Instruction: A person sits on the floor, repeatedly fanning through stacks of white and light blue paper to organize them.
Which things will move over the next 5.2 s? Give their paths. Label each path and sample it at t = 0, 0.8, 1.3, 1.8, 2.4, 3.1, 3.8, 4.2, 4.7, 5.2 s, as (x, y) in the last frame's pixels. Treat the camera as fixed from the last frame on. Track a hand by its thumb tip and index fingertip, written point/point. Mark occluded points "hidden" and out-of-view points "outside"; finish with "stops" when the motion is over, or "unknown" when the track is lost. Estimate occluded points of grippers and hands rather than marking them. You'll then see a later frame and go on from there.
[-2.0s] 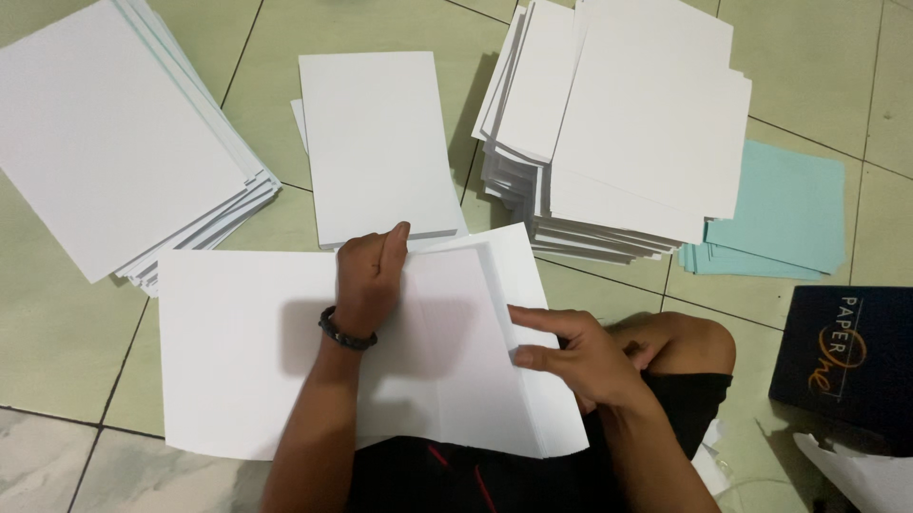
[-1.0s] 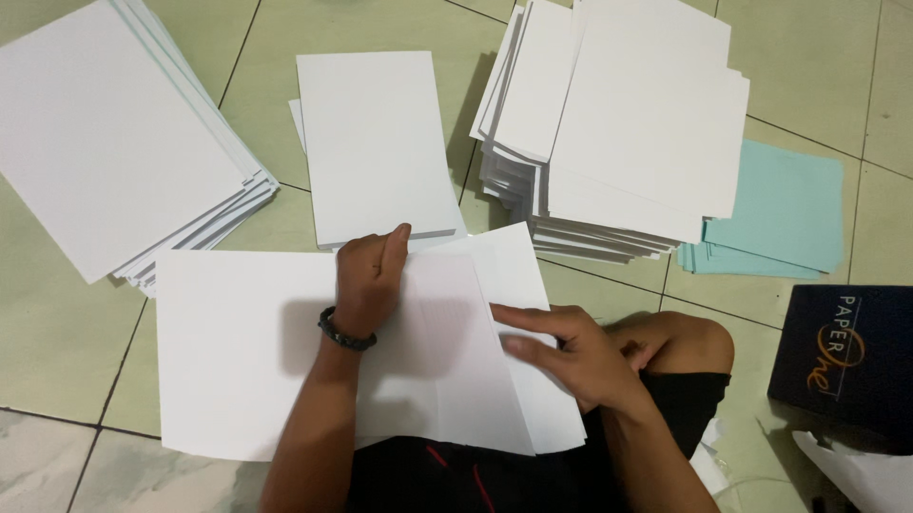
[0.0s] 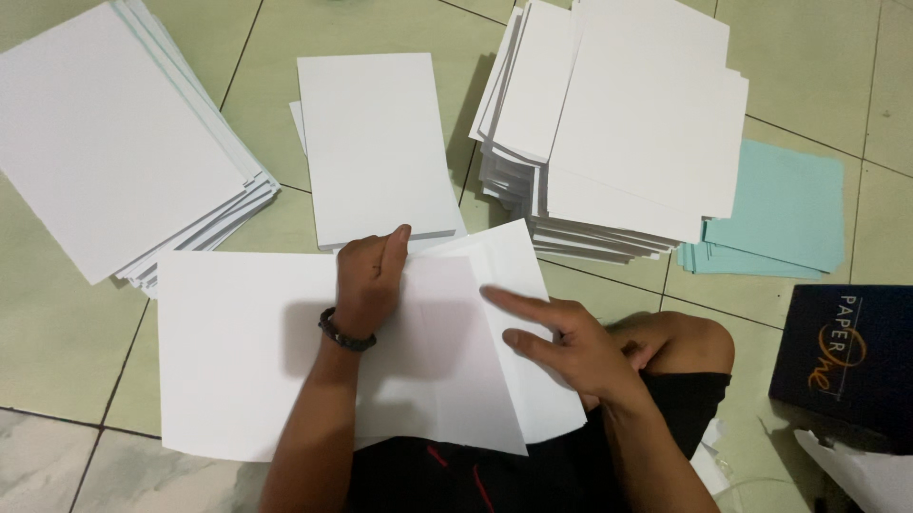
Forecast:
fanned sheaf of white paper: (368, 353) (367, 351) (366, 350) (335, 359) (353, 355) (365, 351) (364, 340) (366, 338) (376, 330) (370, 347)
batch of white sheets: hidden hidden hidden (496, 282) (490, 311) (664, 99) (621, 113) stops
left hand: (400, 227)/(394, 276) (396, 224)/(393, 276) (400, 228)/(393, 280) (419, 228)/(426, 236) (424, 245)/(419, 273) (394, 251)/(379, 294) (426, 218)/(401, 262) (427, 200)/(402, 252) (405, 203)/(401, 237) (398, 228)/(391, 252)
right hand: (507, 338)/(490, 291) (499, 351)/(497, 281) (505, 346)/(493, 301) (510, 323)/(483, 295) (509, 330)/(507, 336) (796, 138)/(775, 128) (555, 302)/(534, 289) (495, 333)/(485, 316) (540, 312)/(503, 300) (527, 365)/(499, 346)

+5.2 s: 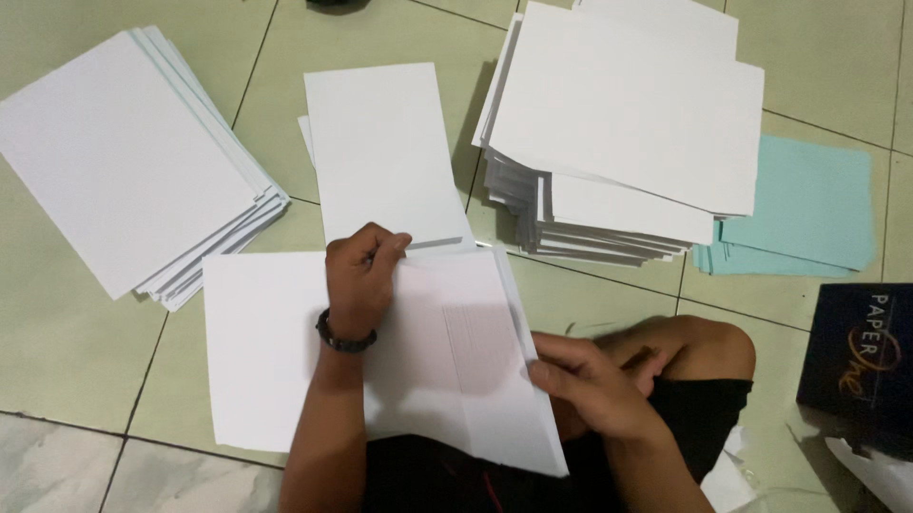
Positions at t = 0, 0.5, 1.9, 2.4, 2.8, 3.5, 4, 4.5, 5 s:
right hand: (530, 370)/(503, 352) (527, 362)/(532, 279) (533, 358)/(513, 315) (529, 378)/(518, 339) (530, 360)/(513, 329) (519, 378)/(510, 331) (513, 355)/(523, 281) (522, 365)/(510, 318) (520, 370)/(508, 326)

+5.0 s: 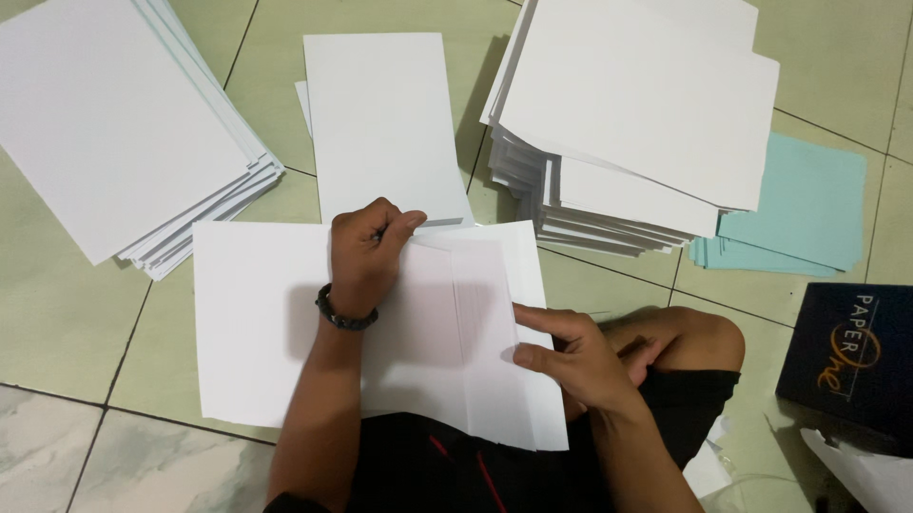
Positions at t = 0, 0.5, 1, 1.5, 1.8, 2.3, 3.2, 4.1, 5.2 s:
batch of white sheets: hidden hidden hidden hidden hidden hidden hidden (518, 291) (661, 142)
left hand: (412, 209)/(401, 243) (416, 210)/(404, 243) (410, 209)/(401, 242) (412, 209)/(403, 242) (416, 210)/(405, 241) (409, 209)/(401, 242) (416, 209)/(407, 242) (417, 208)/(426, 214) (384, 220)/(379, 257)
right hand: (521, 352)/(510, 307) (524, 342)/(509, 311) (513, 331)/(528, 256) (514, 351)/(510, 294) (514, 338)/(506, 291) (506, 336)/(514, 265) (505, 335)/(500, 282) (516, 324)/(494, 292) (712, 243)/(702, 225)

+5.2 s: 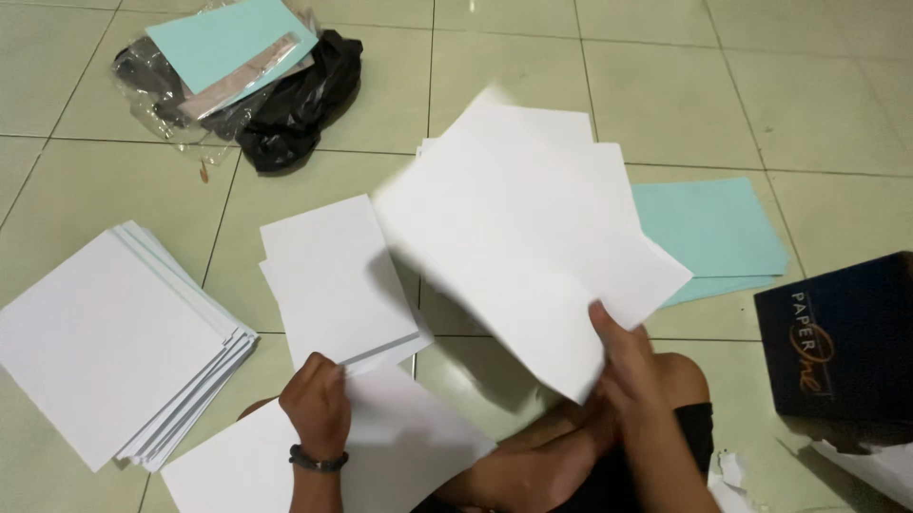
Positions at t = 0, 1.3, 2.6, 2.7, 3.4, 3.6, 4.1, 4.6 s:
fanned sheaf of white paper: (331, 459) (338, 434) (342, 437) (344, 435) (340, 433) (333, 458) (337, 441) (332, 442)
batch of white sheets: (528, 239) (536, 196) (545, 198) stops
left hand: (329, 362)/(333, 394) (330, 358)/(330, 391) (328, 361)/(332, 392) (327, 361)/(330, 393) (337, 358)/(339, 390) (344, 349)/(338, 382) (322, 317)/(325, 357) (322, 329)/(317, 376)
right hand: (593, 304)/(596, 288) (556, 256)/(545, 258) (569, 204)/(622, 185) (569, 206)/(626, 189) (568, 218)/(599, 191) (488, 345)/(456, 351) (436, 433)/(439, 419) (437, 417)/(439, 407)

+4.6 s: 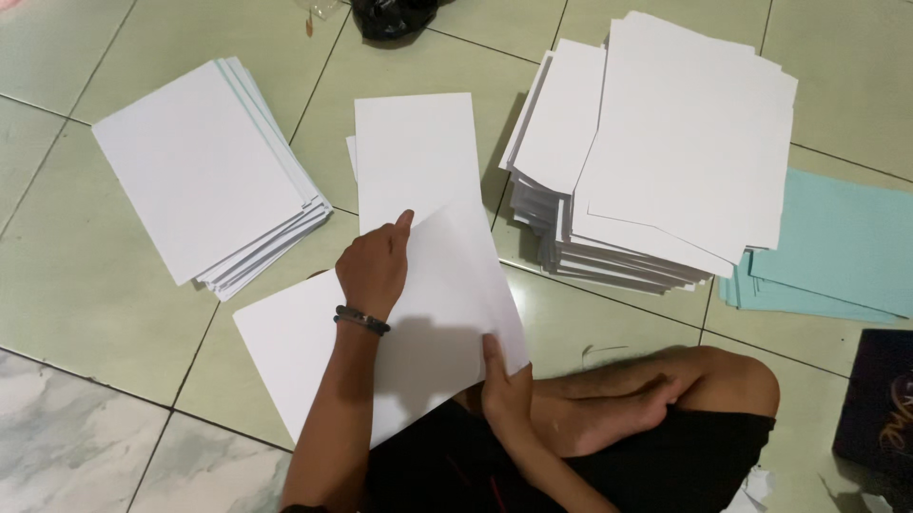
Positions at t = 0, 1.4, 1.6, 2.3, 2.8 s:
fanned sheaf of white paper: (388, 328) (421, 183) (419, 184) (412, 174) (598, 253)
left hand: (403, 218)/(388, 263) (393, 230)/(355, 189) (393, 235)/(355, 192) (389, 231)/(351, 189) (503, 254)/(500, 237)
right hand: (492, 338)/(492, 329) (460, 221)/(483, 208) (453, 215)/(485, 196) (430, 163)/(451, 153) (593, 291)/(603, 281)

